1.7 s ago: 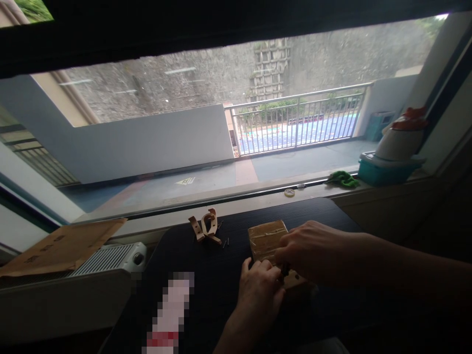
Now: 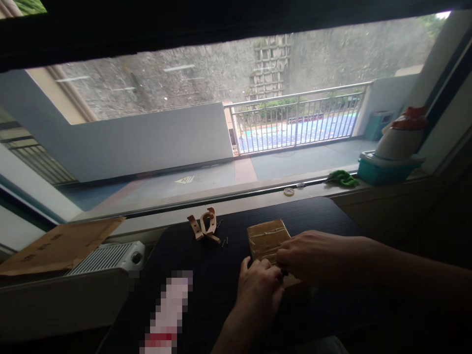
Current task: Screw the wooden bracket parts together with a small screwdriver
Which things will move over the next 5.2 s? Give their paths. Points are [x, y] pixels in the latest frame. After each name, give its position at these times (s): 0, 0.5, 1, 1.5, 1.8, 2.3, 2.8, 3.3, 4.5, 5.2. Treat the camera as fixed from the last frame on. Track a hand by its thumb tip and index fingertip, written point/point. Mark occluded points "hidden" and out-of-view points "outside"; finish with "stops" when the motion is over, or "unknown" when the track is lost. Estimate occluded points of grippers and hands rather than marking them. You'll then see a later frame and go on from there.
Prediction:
right hand: [298, 275]/[294, 277] [291, 269]/[289, 271] [291, 267]/[290, 271] [291, 265]/[288, 269] [293, 270]/[289, 270] [290, 260]/[290, 264] [291, 268]/[287, 273] [295, 270]/[290, 274] [293, 269]/[286, 273] [294, 267]/[290, 272]

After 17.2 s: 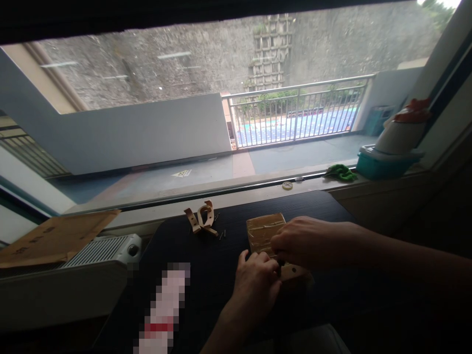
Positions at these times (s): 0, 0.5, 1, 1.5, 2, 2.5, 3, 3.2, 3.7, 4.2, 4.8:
right hand: [283, 256]/[288, 261] [289, 261]/[289, 267] [283, 256]/[286, 260] [284, 263]/[285, 268] [290, 268]/[290, 271] [286, 261]/[287, 264] [286, 261]/[286, 264] [291, 268]/[294, 270] [286, 259]/[286, 264] [290, 264]/[290, 269] [293, 265]/[292, 270]

